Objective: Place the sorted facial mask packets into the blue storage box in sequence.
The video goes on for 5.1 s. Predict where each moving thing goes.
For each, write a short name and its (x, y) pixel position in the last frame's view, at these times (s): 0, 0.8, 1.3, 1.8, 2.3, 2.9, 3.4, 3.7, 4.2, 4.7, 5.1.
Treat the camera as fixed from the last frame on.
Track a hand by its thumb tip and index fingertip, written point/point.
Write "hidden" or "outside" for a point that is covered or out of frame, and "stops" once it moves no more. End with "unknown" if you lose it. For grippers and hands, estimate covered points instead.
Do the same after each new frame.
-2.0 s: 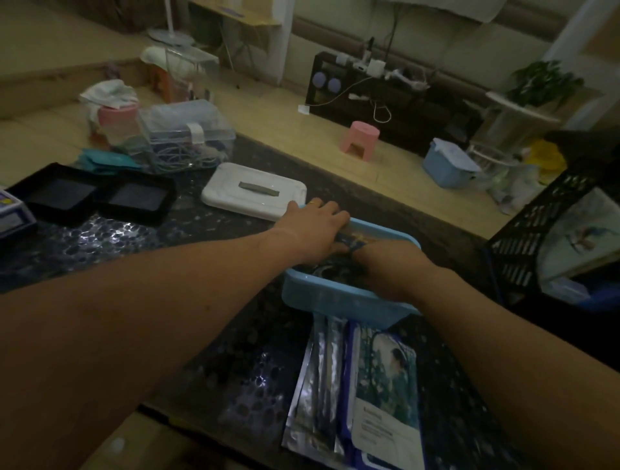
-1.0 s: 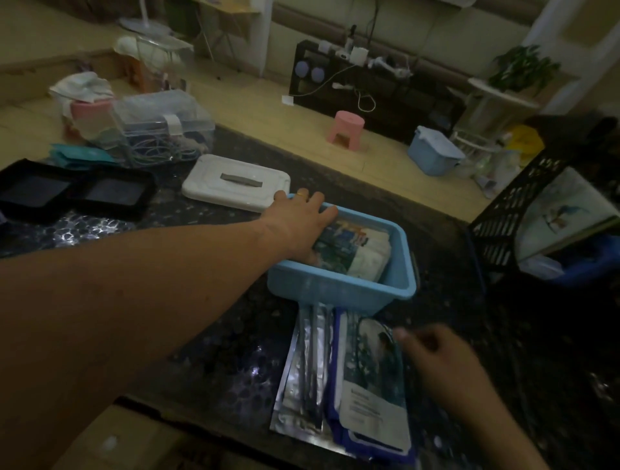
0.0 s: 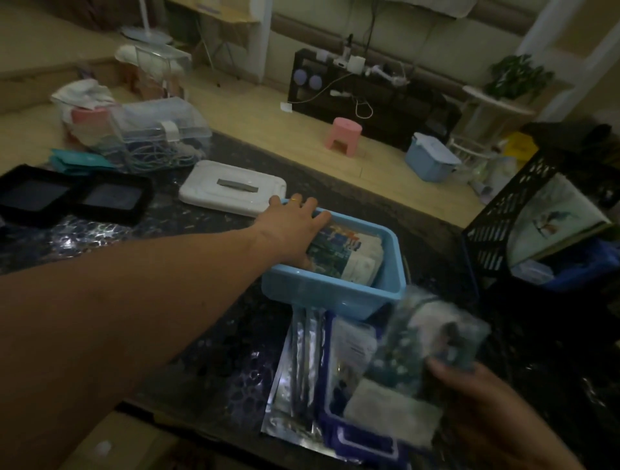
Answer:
green and white mask packet: (417, 366) (320, 259) (323, 264) (324, 253) (342, 258) (342, 258) hidden hidden hidden hidden hidden
blue-bordered mask packet: (349, 368) (349, 368) (349, 368) (349, 368) (355, 372) (415, 378) (337, 253) (325, 263) (320, 263) (325, 259) (325, 259)
left hand: (312, 265)/(323, 212) (312, 243)/(325, 211) (328, 255)/(326, 223) (312, 268)/(330, 216) (316, 269)/(329, 214) (314, 269)/(328, 214) (309, 242)/(325, 213) (307, 246)/(327, 214) (329, 254)/(327, 222) (312, 268)/(327, 215) (314, 266)/(329, 214)
right hand: (420, 368)/(398, 348) (337, 269)/(336, 267) (334, 261)/(338, 260) (327, 260)/(334, 251) (335, 377)/(381, 375) (426, 387)/(417, 367) (352, 272)/(342, 261) (345, 271)/(329, 256) (337, 265)/(334, 253) (311, 275)/(308, 262) (313, 271)/(312, 259)

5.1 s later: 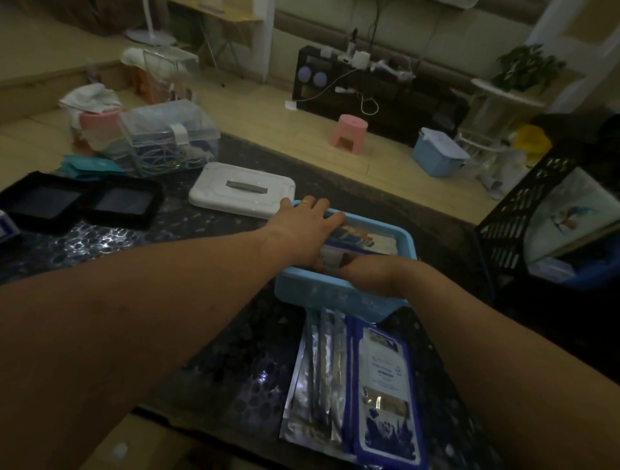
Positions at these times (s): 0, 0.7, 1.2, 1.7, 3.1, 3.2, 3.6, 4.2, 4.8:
blue-bordered mask packet: (386, 393) (385, 393) (395, 386) (389, 408) (332, 264) (328, 262) (337, 258) (356, 267) (356, 267)
blue-bordered mask packet: hidden hidden hidden (387, 395) (387, 395) (387, 395) (387, 395) (388, 400) (388, 412)
left hand: (325, 268)/(339, 214) (325, 268)/(339, 215) (327, 270)/(340, 217) (327, 270)/(339, 217) (335, 249)/(337, 215) (346, 233)/(338, 217) (329, 270)/(338, 216) stops
right hand: (326, 273)/(324, 261) (374, 381)/(390, 335) (390, 365)/(424, 325) (394, 391)/(399, 368) (349, 272)/(348, 266) (346, 270)/(346, 258) (334, 257)/(356, 246) (374, 389)/(391, 329) (403, 376)/(422, 350)

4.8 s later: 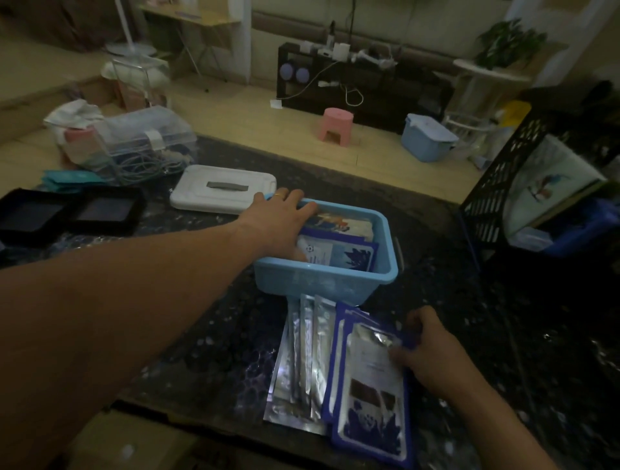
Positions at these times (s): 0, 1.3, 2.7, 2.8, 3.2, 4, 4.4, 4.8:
blue-bordered mask packet: (374, 390) (324, 249) (333, 255) (333, 255) (333, 255) (333, 255) hidden hidden
blue-bordered mask packet: hidden (364, 372) (364, 372) (364, 372) (365, 375) (420, 246) (324, 246) (310, 245)
left hand: (310, 262)/(314, 206) (303, 239)/(314, 203) (308, 260)/(317, 204) (307, 260)/(316, 204) (308, 262)/(317, 204) (306, 262)/(314, 207) (292, 241)/(314, 204) (310, 232)/(315, 204)
right hand: (386, 353)/(403, 327) (343, 254)/(324, 241) (398, 302)/(406, 305) (367, 347)/(382, 322) (373, 342)/(378, 325) (461, 225)/(461, 209) (340, 261)/(329, 244) (318, 264)/(320, 253)

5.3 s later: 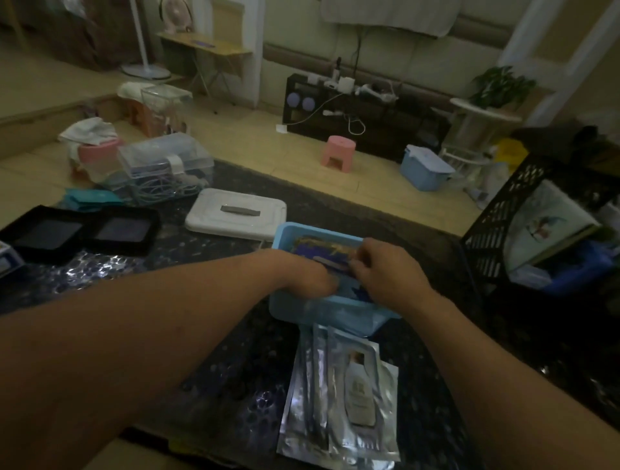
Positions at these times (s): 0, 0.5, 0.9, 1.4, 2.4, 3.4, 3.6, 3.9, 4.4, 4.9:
blue-bordered mask packet: (341, 275) (334, 275) (328, 270) (340, 276) (340, 276) hidden hidden hidden hidden hidden
silver foil mask packet: (356, 390) (356, 390) (356, 390) (357, 393) (392, 368) (334, 277) (332, 278) (331, 270) (321, 272) (330, 279)
left hand: (330, 285)/(322, 288) (328, 288)/(325, 294) (339, 306)/(304, 296) (342, 304)/(315, 292) (340, 305)/(317, 290) (333, 303)/(329, 261) (333, 305)/(309, 284) (337, 301)/(309, 291) (334, 299)/(318, 292) (326, 305)/(309, 297)
right hand: (349, 262)/(356, 268) (333, 293)/(330, 282) (345, 279)/(343, 293) (346, 384)/(375, 400) (400, 376)/(394, 365) (347, 287)/(345, 286) (349, 289)/(346, 282) (349, 277)/(349, 276) (326, 285)/(328, 289) (324, 287)/(324, 288)

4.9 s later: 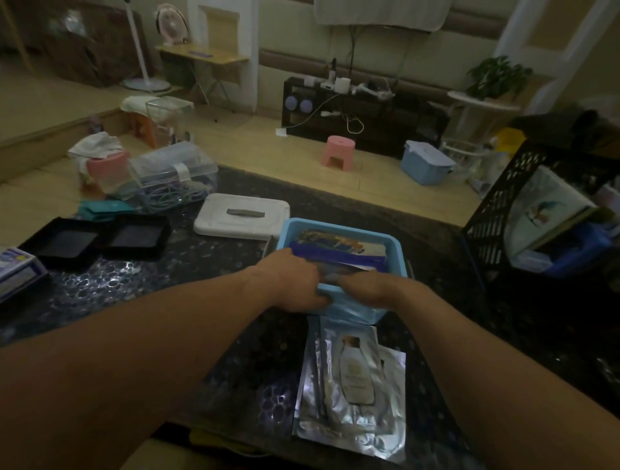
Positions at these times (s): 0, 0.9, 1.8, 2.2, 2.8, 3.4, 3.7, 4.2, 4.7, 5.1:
silver foil mask packet: (355, 372) (354, 371) (339, 249) (381, 234) (386, 369) (329, 255) (338, 269) (344, 274) stops
silver foil mask packet: hidden hidden hidden hidden (355, 394) (355, 394) (355, 394) (355, 394) (367, 389) (417, 382)
right hand: (330, 279)/(329, 281) (359, 370)/(369, 370) (360, 245)/(351, 245) (400, 222)/(387, 207) (402, 355)/(406, 374) (345, 255)/(338, 257) (355, 273)/(347, 272) (366, 245)/(367, 244) (357, 386)/(394, 372) (423, 371)/(423, 368)

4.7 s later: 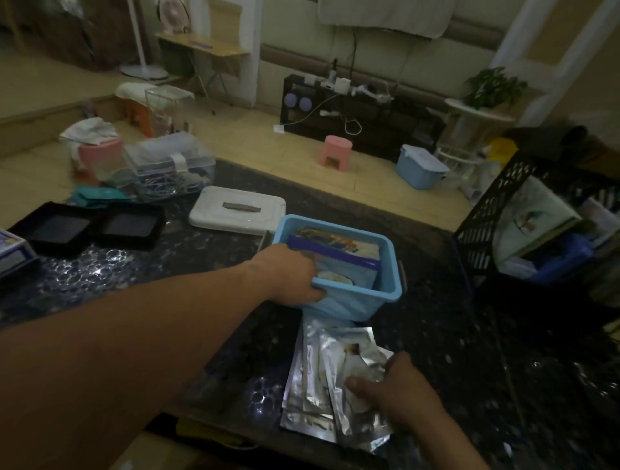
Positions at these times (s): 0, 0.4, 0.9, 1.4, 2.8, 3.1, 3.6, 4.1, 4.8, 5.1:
silver foil mask packet: (356, 384) (406, 377) (341, 230) (321, 267) (341, 273) (341, 273) hidden hidden hidden hidden
silver foil mask packet: (316, 360) (316, 360) (316, 360) (316, 360) (383, 374) (410, 266) (326, 262) (340, 272) stops
silver foil mask packet: hidden hidden hidden hidden (328, 365) (328, 365) (328, 365) (328, 365) (338, 366) (355, 365)
right hand: (346, 382)/(383, 369) (411, 368)/(411, 366) (355, 236)/(349, 232) (332, 275)/(329, 274) (399, 371)/(410, 393) (438, 275)/(434, 276) (347, 270)/(337, 264) (379, 264)/(378, 269) (357, 363)/(366, 377) (377, 355)/(375, 378)

